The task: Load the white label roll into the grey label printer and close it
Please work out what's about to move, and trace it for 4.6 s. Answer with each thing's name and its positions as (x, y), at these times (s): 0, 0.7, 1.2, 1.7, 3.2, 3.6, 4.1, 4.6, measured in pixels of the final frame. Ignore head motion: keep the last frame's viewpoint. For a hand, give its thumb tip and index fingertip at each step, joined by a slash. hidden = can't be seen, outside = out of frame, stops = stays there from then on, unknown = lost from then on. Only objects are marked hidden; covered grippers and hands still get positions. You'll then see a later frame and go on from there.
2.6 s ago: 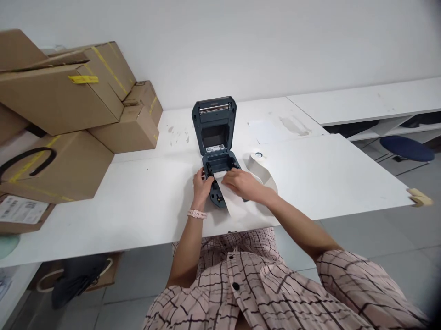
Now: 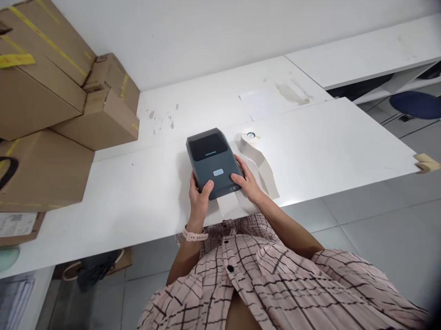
grey label printer: (213, 164) (213, 166) (214, 167) (206, 152) (205, 146) (204, 145) (205, 147) (206, 149)
small white paper roll: (212, 166) (212, 166) (212, 166) (212, 166) (346, 177) (281, 154) stops
large white label roll: (249, 140) (249, 140) (249, 140) (249, 140) (249, 140) (249, 140) (249, 140) (234, 147)
left hand: (212, 180)/(201, 165) (229, 208)/(224, 219) (196, 189)/(192, 174) (202, 164)/(192, 154) (199, 168)/(187, 153) (198, 167)/(186, 154) unknown
right hand: (231, 175)/(234, 155) (228, 182)/(226, 163) (236, 185)/(238, 161) (204, 117)/(218, 66) (346, 179)/(321, 173) (282, 158)/(280, 150) (266, 147)/(252, 127) unknown

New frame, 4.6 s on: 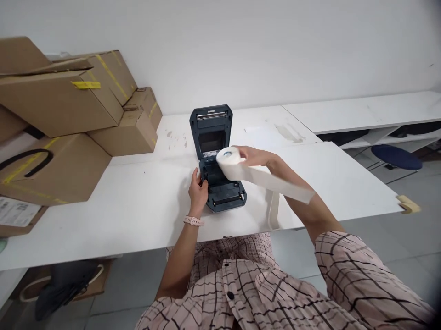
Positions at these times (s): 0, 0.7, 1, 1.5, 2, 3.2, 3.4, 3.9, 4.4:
grey label printer: (216, 165) (214, 161) (213, 160) (214, 160) (216, 159) (222, 177) stops
large white label roll: (240, 168) (218, 173) stops
left hand: (206, 180)/(197, 168) (206, 179)/(196, 168) (207, 179)/(198, 169) (217, 193)/(202, 182) (222, 199)/(204, 183) (211, 198)/(207, 191) (223, 217)/(221, 225) (215, 211)/(215, 226) (208, 202)/(200, 188)

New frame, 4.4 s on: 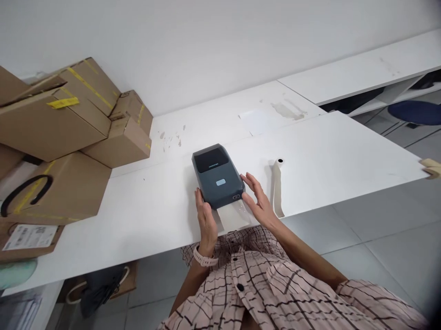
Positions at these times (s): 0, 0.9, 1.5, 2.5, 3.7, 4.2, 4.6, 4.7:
grey label printer: (217, 176) (208, 158) (206, 153) (208, 158) stops
small white paper roll: (279, 164) (279, 164) (279, 164) (280, 164) (214, 177) stops
large white label roll: (214, 170) (214, 170) (212, 171) (250, 154) stops
left hand: (205, 204)/(197, 190) (205, 180)/(197, 174) (202, 182)/(200, 175) (203, 182)/(200, 174) (204, 181)/(201, 174) (208, 178)/(200, 173) stops
right hand: (244, 195)/(248, 173) (199, 120)/(202, 90) (220, 182)/(196, 158) (284, 169)/(274, 158) (230, 193)/(216, 193) (232, 194)/(217, 196) stops

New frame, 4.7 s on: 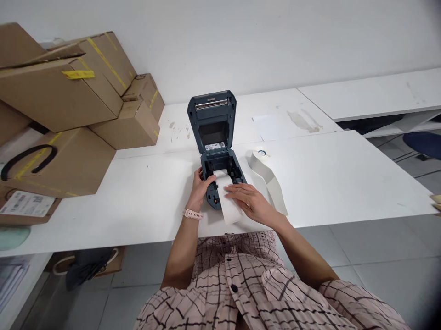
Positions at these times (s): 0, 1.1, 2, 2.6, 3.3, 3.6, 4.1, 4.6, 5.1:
grey label printer: (216, 155) (217, 156) (223, 174) (223, 177) (225, 173) (218, 157) stops
small white paper roll: (220, 174) (222, 175) (222, 175) (222, 175) (222, 175) (222, 175) (221, 173) (289, 185) (299, 169)
left hand: (215, 175)/(205, 168) (225, 205)/(202, 186) (221, 193)/(210, 180) (237, 217)/(233, 226) (201, 189)/(198, 184) (212, 174)/(203, 167) (207, 178)/(198, 161) stops

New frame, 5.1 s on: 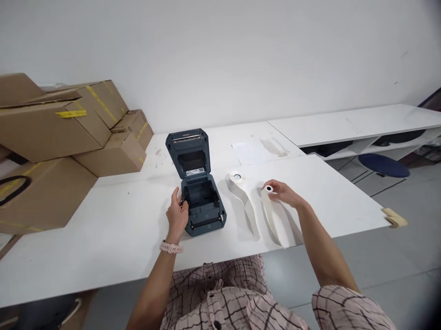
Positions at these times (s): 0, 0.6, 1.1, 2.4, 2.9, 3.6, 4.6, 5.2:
grey label printer: (197, 182) (197, 181) (197, 182) (195, 181) (195, 180) (195, 182) (202, 199) (202, 201)
large white label roll: (236, 181) (236, 181) (216, 177) (199, 194) stops
left hand: (186, 201)/(179, 188) (185, 201)/(177, 187) (185, 201)/(177, 188) (186, 200)/(179, 190) (195, 209)/(182, 200) (201, 224)/(184, 207) (193, 213)/(189, 201) (209, 241)/(208, 249)
right hand: (268, 196)/(265, 190) (244, 184)/(235, 168) (221, 188)/(211, 174) (203, 224)/(194, 214) (202, 231)/(195, 214) (213, 126)/(201, 125) (217, 207)/(223, 189) (217, 207)/(223, 190)

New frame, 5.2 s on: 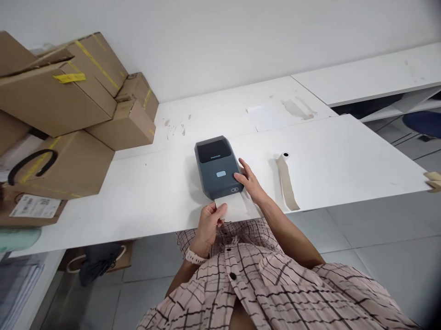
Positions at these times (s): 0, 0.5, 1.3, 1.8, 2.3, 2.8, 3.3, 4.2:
grey label printer: (218, 168) (215, 166) (218, 168) (213, 157) (210, 148) stops
large white label roll: (214, 161) (214, 161) (214, 161) (214, 161) (214, 161) (211, 162) (260, 142) (254, 151)
left hand: (229, 204)/(226, 211) (200, 190)/(194, 179) (203, 190)/(197, 175) (189, 163)/(187, 151) (204, 172)/(200, 163) stops
right hand: (234, 173)/(239, 156) (219, 186)/(216, 176) (244, 180)/(239, 167) (233, 140)/(233, 116) (206, 97)/(207, 72) (217, 172)/(200, 151) (261, 153)/(253, 133) (279, 162)/(270, 158)

